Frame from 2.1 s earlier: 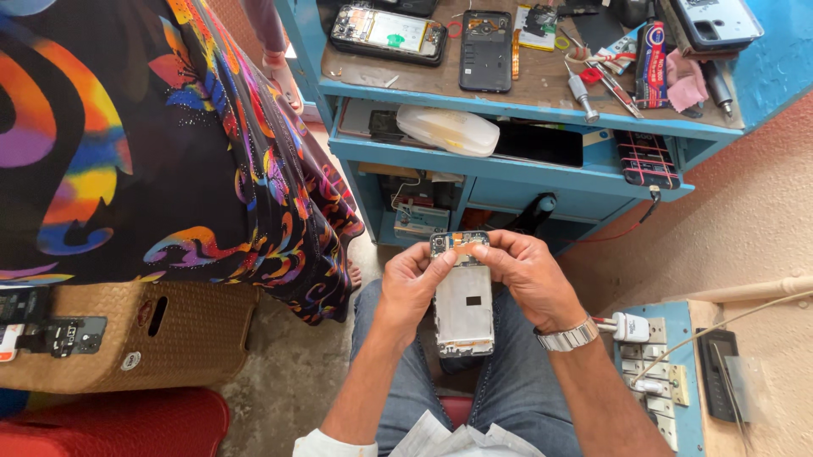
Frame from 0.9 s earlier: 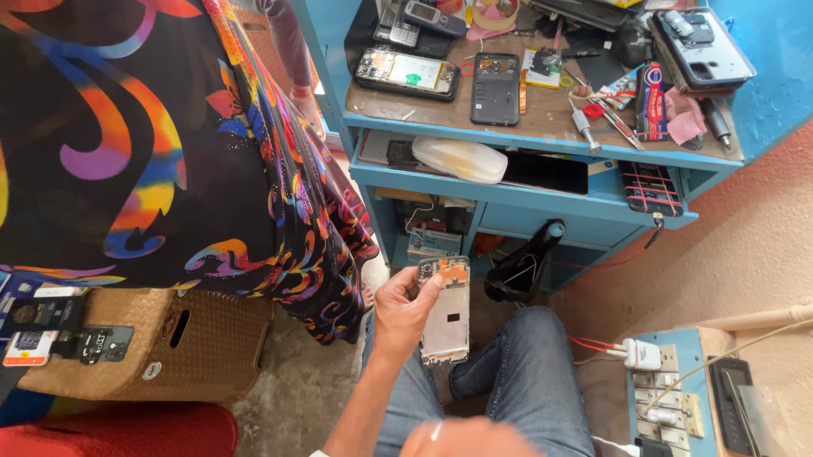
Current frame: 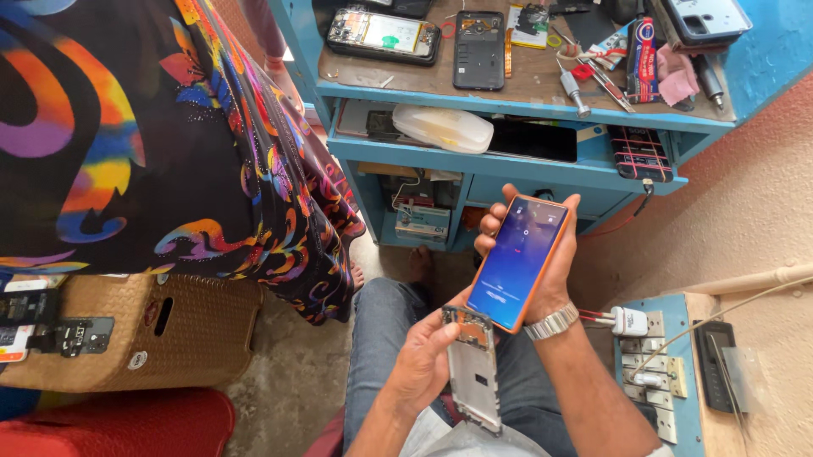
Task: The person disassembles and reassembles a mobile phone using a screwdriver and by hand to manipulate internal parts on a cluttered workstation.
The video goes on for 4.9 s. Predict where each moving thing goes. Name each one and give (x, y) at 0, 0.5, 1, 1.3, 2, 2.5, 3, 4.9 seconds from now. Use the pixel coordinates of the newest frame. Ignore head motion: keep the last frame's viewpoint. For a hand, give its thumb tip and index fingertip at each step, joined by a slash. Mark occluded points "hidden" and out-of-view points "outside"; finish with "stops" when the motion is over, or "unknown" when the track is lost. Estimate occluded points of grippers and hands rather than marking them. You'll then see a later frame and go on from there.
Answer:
opened phone chassis: (473, 368) (418, 319) (410, 294) (407, 284) (406, 286) (407, 289) (413, 281) (390, 221)
smartphone in orange case: (517, 261) (459, 262) (445, 269) (446, 265) (446, 276) (449, 279) (479, 288) hidden
left hand: (454, 323)/(472, 297) (388, 276)/(415, 261) (383, 257)/(402, 243) (380, 250)/(400, 233) (385, 245)/(408, 229) (384, 246)/(410, 229) (398, 241)/(419, 225) (368, 179)/(379, 171)
right hand: (579, 199)/(508, 194) (533, 241)/(502, 234) (473, 288)/(459, 280) (475, 308)/(460, 273) (481, 316)/(451, 275) (501, 291)/(456, 273) (515, 273)/(469, 274) outside

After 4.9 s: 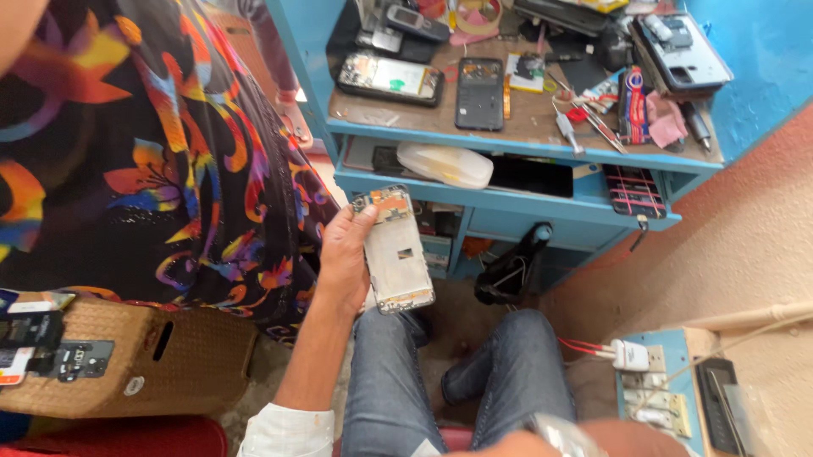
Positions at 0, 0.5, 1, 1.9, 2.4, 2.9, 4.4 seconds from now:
opened phone chassis: (394, 249) (410, 286) (425, 278) (446, 292) (450, 295) (461, 302) (404, 309)
left hand: (373, 209)/(384, 201) (393, 243)/(400, 240) (407, 237)/(412, 239) (431, 252)/(436, 248) (436, 257)/(440, 255) (446, 269)/(452, 266) (380, 287)/(385, 278)

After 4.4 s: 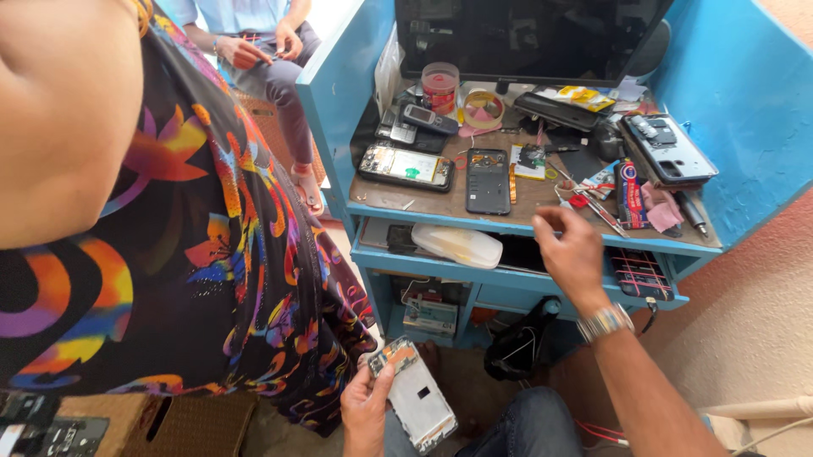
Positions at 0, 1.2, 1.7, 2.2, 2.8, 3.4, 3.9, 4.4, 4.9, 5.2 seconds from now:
opened phone chassis: (414, 394) (443, 397) (445, 403) (440, 409) (439, 406) (431, 413) (459, 436) outside stops
small black motherboard cover: (532, 156) (532, 156) (532, 156) (537, 156) (547, 173) (508, 267) (489, 382) (458, 405) (460, 405) (468, 402)
left hand: (390, 368)/(395, 359) (419, 373)/(426, 370) (425, 381)/(429, 375) (419, 385)/(423, 375) (420, 380)/(424, 375) (416, 378)/(426, 372) (449, 397)/(458, 384) (439, 414)/(463, 394) (449, 414)/(465, 398) (449, 415)/(453, 390)
right hand: (539, 219)/(539, 214) (533, 189)/(536, 192) (547, 152)/(549, 144) (536, 170)/(543, 141) (544, 178)/(552, 173) (521, 274)/(509, 275) (501, 401)/(492, 365) (471, 435)/(464, 399) (470, 433)/(463, 399) (495, 399)/(487, 376)

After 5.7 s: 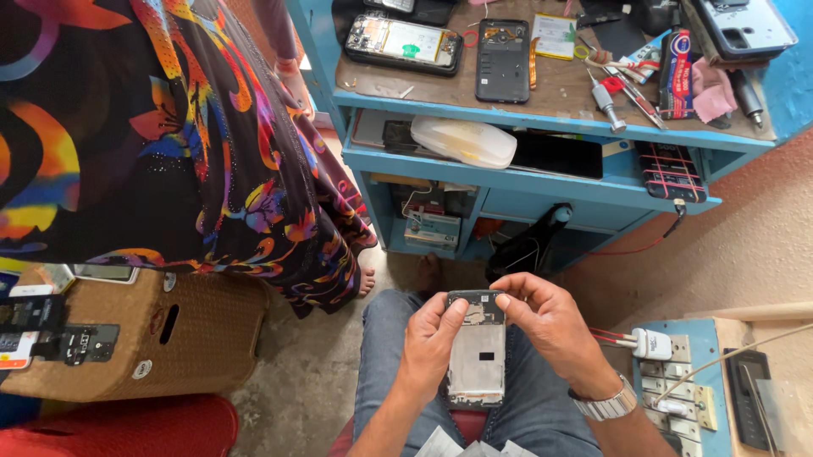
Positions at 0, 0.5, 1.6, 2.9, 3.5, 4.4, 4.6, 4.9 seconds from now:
opened phone chassis: (476, 349) (478, 347) (480, 339) (491, 344) (505, 352) (505, 339) stops
small black motherboard cover: (476, 307) (479, 309) (479, 306) (486, 288) (502, 295) stops
left hand: (462, 303)/(475, 307) (477, 316)/(478, 316) (478, 316)/(474, 313) (477, 297)/(495, 297) (477, 295)/(504, 307) (492, 299)/(507, 299) (493, 292)/(506, 291) (496, 298)/(505, 304)
right hand: (498, 299)/(488, 289) (493, 309)/(487, 295) (494, 317)/(501, 270) (515, 296)/(505, 296) (514, 293)/(505, 292) stops

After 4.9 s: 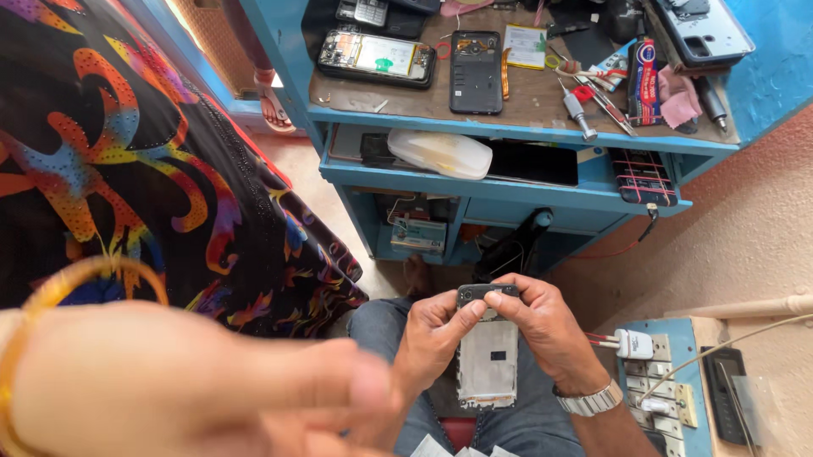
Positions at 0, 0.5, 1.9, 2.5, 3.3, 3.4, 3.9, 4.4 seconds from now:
opened phone chassis: (488, 347) (497, 348) (483, 352) (457, 296) (481, 362) (482, 368) stops
small black motherboard cover: (488, 297) (496, 302) (483, 305) (481, 308) stops
left hand: (480, 305)/(490, 310) (464, 292)/(476, 300) (472, 321)/(473, 303) (467, 342)/(464, 334) (468, 327)/(464, 312) (466, 326)/(466, 311) (470, 318)/(481, 315) (463, 312)/(476, 316)
right hand: (494, 298)/(486, 294) (496, 301)/(492, 296) (495, 312)/(488, 307) (499, 335)/(492, 318) (493, 317)/(488, 313) (495, 313)/(488, 312) (495, 306)/(487, 310) (484, 310)/(479, 311)

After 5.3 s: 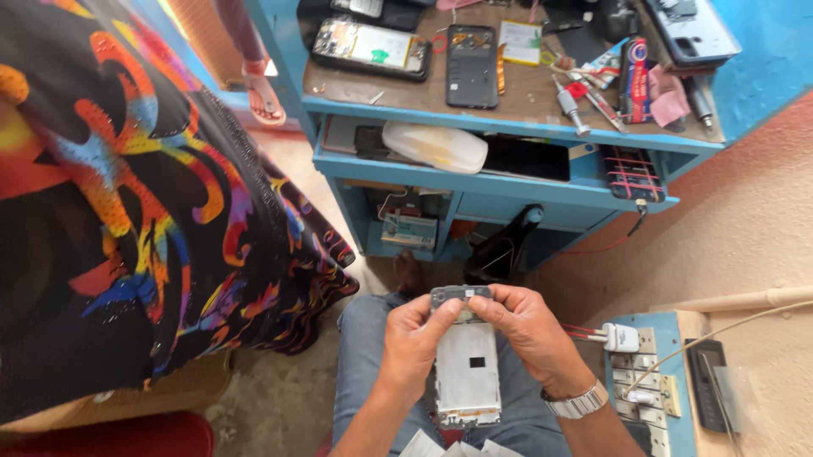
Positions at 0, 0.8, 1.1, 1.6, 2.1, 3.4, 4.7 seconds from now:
opened phone chassis: (465, 357) (415, 317) (418, 314) (422, 303) (425, 307) (430, 346) (421, 350)
small black motherboard cover: (461, 300) (403, 268) (408, 266) (415, 261) (420, 263) (427, 293) (423, 300)
small grey screwdriver: (569, 105) (571, 94) (566, 77) (522, 69) (521, 95) (480, 315) (478, 319)
left hand: (454, 303)/(465, 301) (396, 272)/(407, 270) (399, 270)/(410, 266) (409, 264)/(419, 261) (416, 267)/(413, 248) (432, 306)/(435, 292) (427, 315)/(434, 297)
right hand: (479, 299)/(467, 299) (569, 105)/(578, 93) (563, 90)/(560, 81) (508, 72)/(517, 64) (511, 102)/(516, 95) (472, 324)/(470, 301) (471, 326)/(471, 299)

